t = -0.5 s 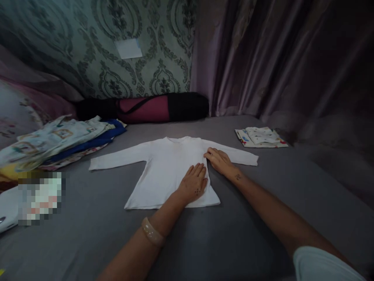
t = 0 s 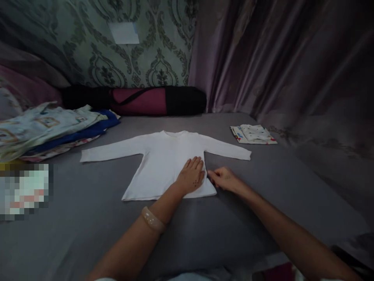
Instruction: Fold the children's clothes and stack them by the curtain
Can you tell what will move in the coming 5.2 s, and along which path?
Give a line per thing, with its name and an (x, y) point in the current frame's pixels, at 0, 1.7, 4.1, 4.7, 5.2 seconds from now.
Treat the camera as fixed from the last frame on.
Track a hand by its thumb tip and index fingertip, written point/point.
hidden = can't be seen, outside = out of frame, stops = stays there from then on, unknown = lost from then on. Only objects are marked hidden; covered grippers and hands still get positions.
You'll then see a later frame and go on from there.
left hand: (203, 172)/(203, 162) (201, 218)/(203, 206) (140, 167)/(134, 172) (141, 170)/(132, 178) (135, 185)/(126, 194)
right hand: (207, 170)/(212, 182) (194, 186)/(188, 172) (206, 165)/(207, 169) (205, 168)/(207, 175) (206, 173)/(207, 180)

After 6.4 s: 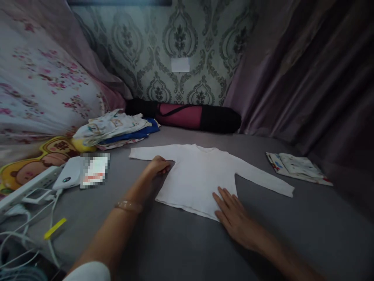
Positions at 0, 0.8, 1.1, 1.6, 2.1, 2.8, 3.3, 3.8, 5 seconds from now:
left hand: (172, 163)/(168, 169) (176, 160)/(175, 166) (174, 157)/(171, 159) (167, 166)/(164, 173) (172, 182)/(164, 190) (164, 188)/(158, 192) (166, 190)/(158, 193) (168, 189)/(159, 193) (170, 183)/(165, 186)
right hand: (218, 214)/(211, 195) (180, 168)/(181, 160) (178, 169)/(182, 160) (178, 170)/(180, 160) (176, 170)/(176, 161) (173, 174)/(174, 163) (172, 197)/(173, 182) (203, 198)/(195, 194) (231, 272)/(214, 239)

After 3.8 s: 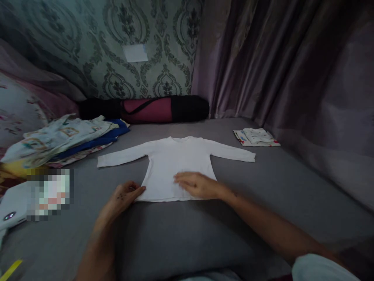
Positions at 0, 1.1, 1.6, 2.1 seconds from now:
left hand: (147, 186)/(140, 193) (148, 180)/(144, 184) (156, 176)/(152, 180) (195, 147)/(198, 147)
right hand: (182, 184)/(175, 182) (211, 235)/(195, 214) unknown

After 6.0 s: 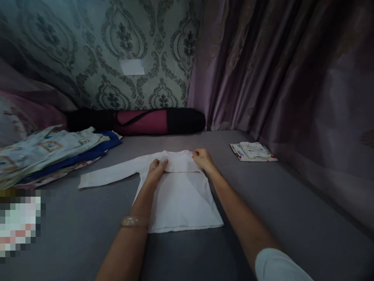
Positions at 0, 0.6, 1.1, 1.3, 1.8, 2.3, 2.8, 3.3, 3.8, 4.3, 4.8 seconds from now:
left hand: (168, 159)/(167, 159) (163, 160)/(163, 156) (160, 159)/(160, 156) (159, 161)/(162, 160) (161, 165)/(163, 158) (159, 165)/(162, 158) (158, 166)/(162, 159) (158, 165)/(161, 158) (158, 167)/(161, 159) (163, 163)/(167, 159) (163, 165)/(168, 162)
right hand: (193, 154)/(191, 156) (193, 158)/(197, 152) (192, 160)/(197, 153) (192, 160)/(198, 153) (192, 160)/(198, 153) (178, 162)/(180, 154) (163, 170)/(167, 161) stops

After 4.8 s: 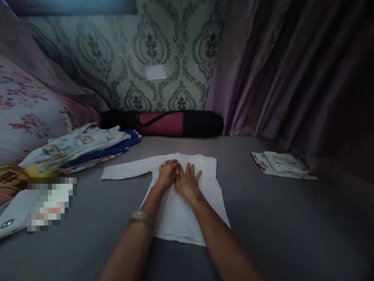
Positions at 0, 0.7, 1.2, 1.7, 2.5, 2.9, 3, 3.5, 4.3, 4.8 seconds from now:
left hand: (175, 168)/(180, 165) (174, 169)/(179, 164) (176, 169)/(179, 165) (178, 169)/(182, 167) (180, 171)/(183, 168) (175, 167)/(175, 161) (173, 166)/(171, 162) (174, 167)/(170, 166) (171, 166)/(176, 161) (170, 170)/(176, 164)
right hand: (177, 175)/(181, 166) (179, 177)/(181, 168) (178, 177)/(185, 168) (213, 181)/(209, 181) (218, 184)/(215, 184) (218, 168)/(213, 164) (214, 167)/(210, 161) (203, 165)/(211, 159) stops

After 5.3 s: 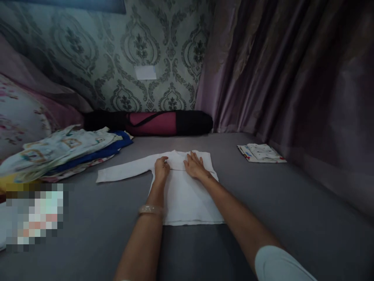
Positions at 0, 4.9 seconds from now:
right hand: (185, 161)/(188, 155) (198, 158)/(197, 156)

